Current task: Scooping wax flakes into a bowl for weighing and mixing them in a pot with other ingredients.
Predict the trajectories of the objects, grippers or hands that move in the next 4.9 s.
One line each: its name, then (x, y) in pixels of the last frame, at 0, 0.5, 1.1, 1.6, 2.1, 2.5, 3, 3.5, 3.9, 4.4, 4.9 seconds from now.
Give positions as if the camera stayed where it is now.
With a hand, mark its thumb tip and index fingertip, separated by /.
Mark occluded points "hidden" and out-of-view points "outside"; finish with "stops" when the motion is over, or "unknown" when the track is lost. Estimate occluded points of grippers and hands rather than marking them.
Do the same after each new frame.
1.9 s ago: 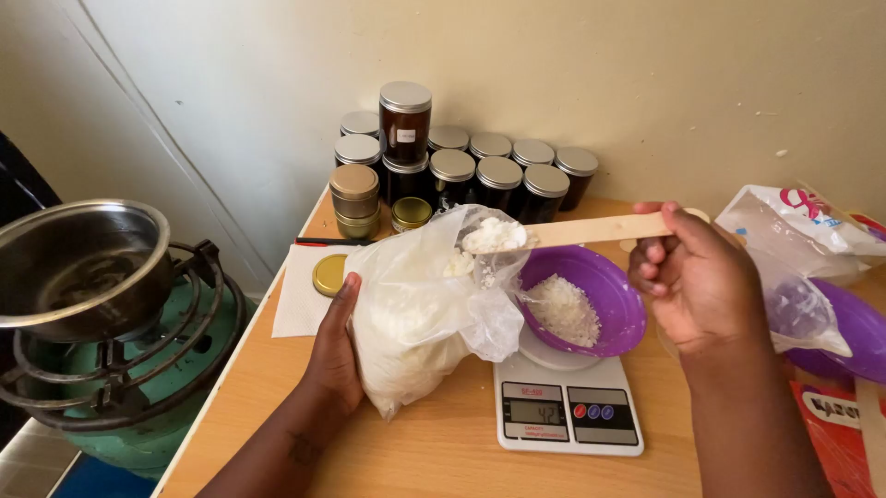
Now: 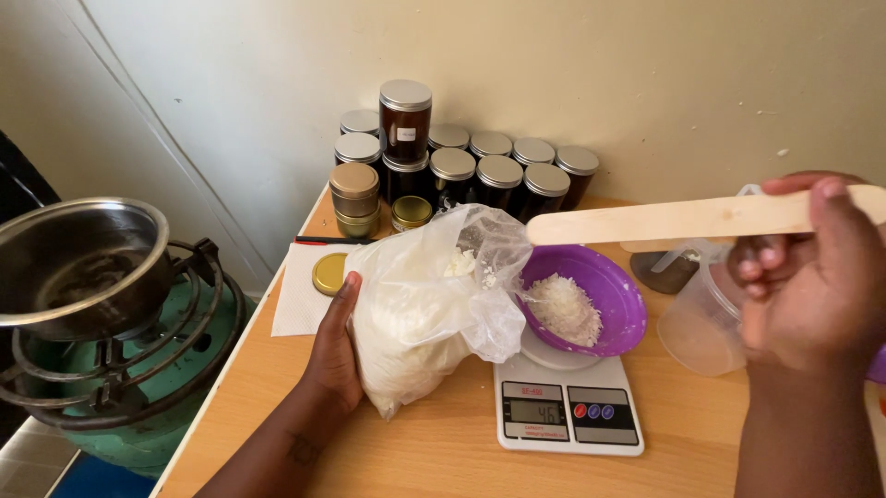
wide wooden craft stick: (706, 217) (528, 259) (573, 235) (593, 226) (703, 230) (701, 232) (714, 231) (651, 223) (531, 259) (567, 242) (540, 247)
right hand: (821, 188)/(773, 198) (567, 235)/(538, 237) (642, 212)/(612, 215) (677, 203)/(644, 209) (770, 202)/(746, 205) (747, 201)/(711, 212) (765, 196)/(732, 209) (745, 194)/(708, 205) (577, 236)/(545, 238) (634, 215)/(603, 216) (596, 225)/(564, 226)

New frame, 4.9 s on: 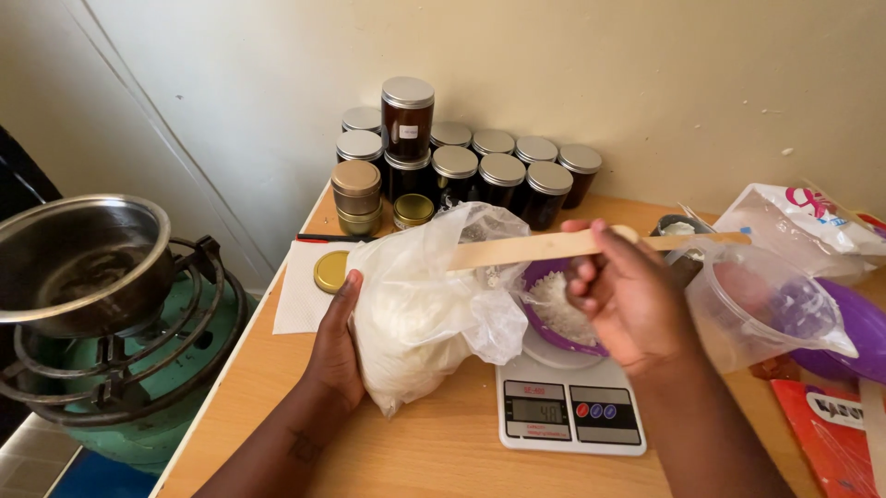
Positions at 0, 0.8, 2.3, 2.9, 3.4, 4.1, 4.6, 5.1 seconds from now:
clear plastic bag of wax flakes: (425, 307) (427, 305) (431, 316) (390, 339) (415, 279) (762, 56) (685, 131) (661, 165)
wide wooden craft stick: (544, 246) (719, 219) (527, 264) (354, 219) (404, 76) (600, 52) (686, 42) (658, 87)
left hand: (361, 259)/(411, 265) (355, 272)/(398, 262) (362, 276)/(417, 263) (333, 263)/(426, 257) (306, 272)/(432, 272) (302, 268)/(432, 281) (308, 273)/(428, 286) (298, 275)/(424, 288)
right hand: (600, 224)/(568, 225) (791, 191)/(757, 198) (559, 264)/(532, 238) (464, 414)/(428, 247) (454, 315)/(469, 251) (771, 57)/(823, 40) (701, 129)/(725, 121) (680, 159)/(690, 148)

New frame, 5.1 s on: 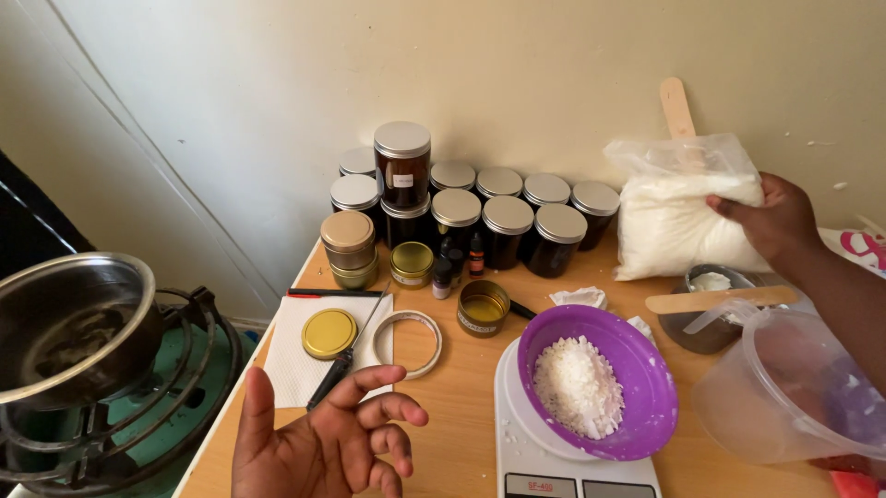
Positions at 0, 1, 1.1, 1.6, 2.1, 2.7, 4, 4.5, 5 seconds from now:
clear plastic bag of wax flakes: (685, 212) (692, 247) stops
wide wooden craft stick: (680, 122) (707, 148) stops
white digital kitchen scale: (573, 454) (573, 454) (573, 454) (573, 454) (573, 454) outside outside stops
clear plastic measuring jug: (795, 387) (795, 387) (795, 387) (795, 387) (795, 387) (795, 387) (795, 387) (845, 414) (828, 383)
left hand: (255, 368)/(401, 377) (243, 382)/(389, 385) (250, 383)/(385, 385) (289, 382)/(389, 387) (384, 402)/(470, 424) (478, 403)/(551, 420) (384, 393)/(463, 401) (349, 382)/(429, 384) (347, 379)/(425, 380)
right hand: (708, 201)/(719, 187) (786, 154)/(792, 160) (788, 168)/(783, 178) (647, 328)/(632, 348) (705, 419)/(700, 397) (760, 414)/(736, 400) outside (873, 405)/(861, 420) (858, 401)/(836, 384)

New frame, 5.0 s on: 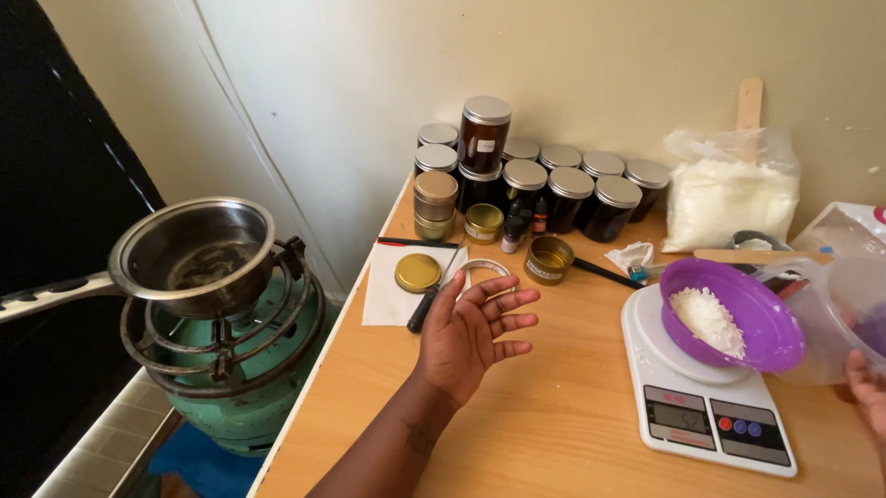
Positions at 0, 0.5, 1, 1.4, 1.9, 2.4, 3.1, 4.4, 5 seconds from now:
purple plastic bowl: (731, 315) (731, 315) (731, 315) (731, 315) (734, 314) (731, 263) (649, 239) (675, 224) (655, 223)
clear plastic measuring jug: (844, 321) (854, 251) (605, 250) (564, 299) (590, 334) (587, 336) (588, 337) stops
left hand: (462, 273)/(517, 283) (460, 273)/(511, 279) (503, 301)/(494, 263) (502, 296)/(499, 293) (523, 318)/(502, 300) (511, 301)/(508, 295) (507, 298)/(508, 293) (551, 258)/(549, 244) (544, 270)/(542, 266)
right hand: (872, 351)/(853, 340) outside/(845, 298) (652, 281)/(669, 250) (678, 276)/(655, 275) (772, 304)/(764, 293) (783, 265)/(787, 240) (703, 248)/(715, 228) (779, 236)/(788, 226) (719, 281)/(703, 237)

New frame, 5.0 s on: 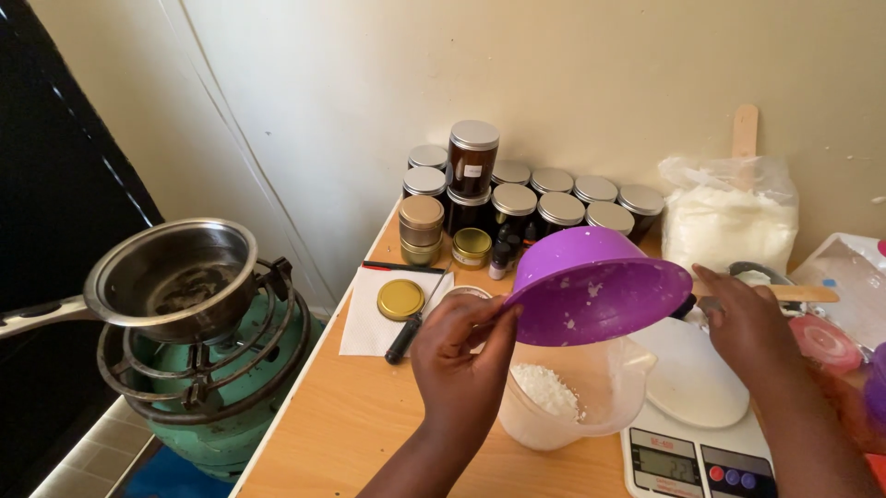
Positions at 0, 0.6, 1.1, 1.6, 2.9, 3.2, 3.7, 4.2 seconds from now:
wide wooden craft stick: (768, 292) (754, 326) (729, 384) (672, 349) (660, 378) (628, 378) (674, 385) (662, 400)
purple plastic bowl: (598, 286) (586, 280) (563, 273) (583, 287) (590, 289) (572, 276) (580, 278) (589, 277)
left hand: (515, 308)/(512, 304) (509, 301)/(505, 298) (493, 296)/(488, 287) (508, 303)/(505, 292) (510, 303)/(510, 294) (493, 295)/(493, 286) (500, 297)/(498, 299) (508, 308)/(508, 316)

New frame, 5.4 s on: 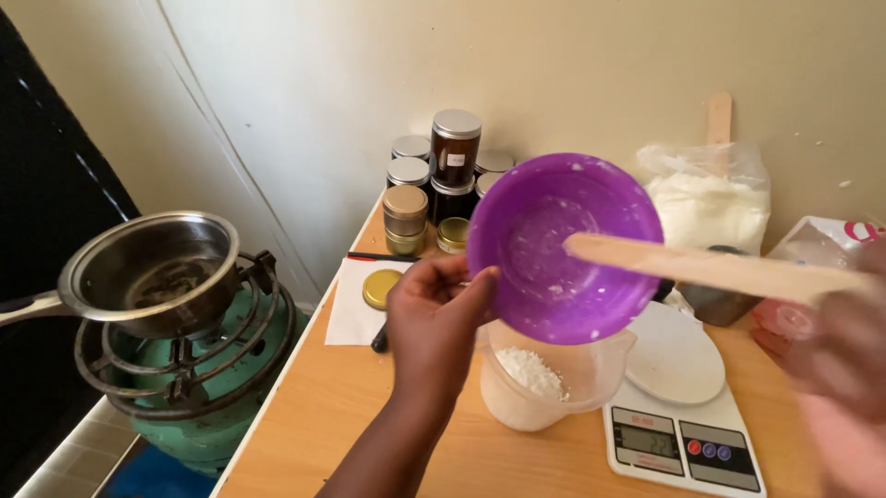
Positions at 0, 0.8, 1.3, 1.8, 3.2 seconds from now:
wide wooden craft stick: (727, 271) (737, 289) (742, 298) (729, 302) (670, 314)
purple plastic bowl: (565, 249) (726, 367) (714, 367) stops
white digital kitchen scale: (676, 400) (676, 400) (710, 446) (727, 441) (741, 464)
left hand: (497, 273)/(485, 265) (710, 393)/(688, 378) (682, 404)/(607, 372) (696, 402)/(653, 379) (444, 283)/(448, 324)

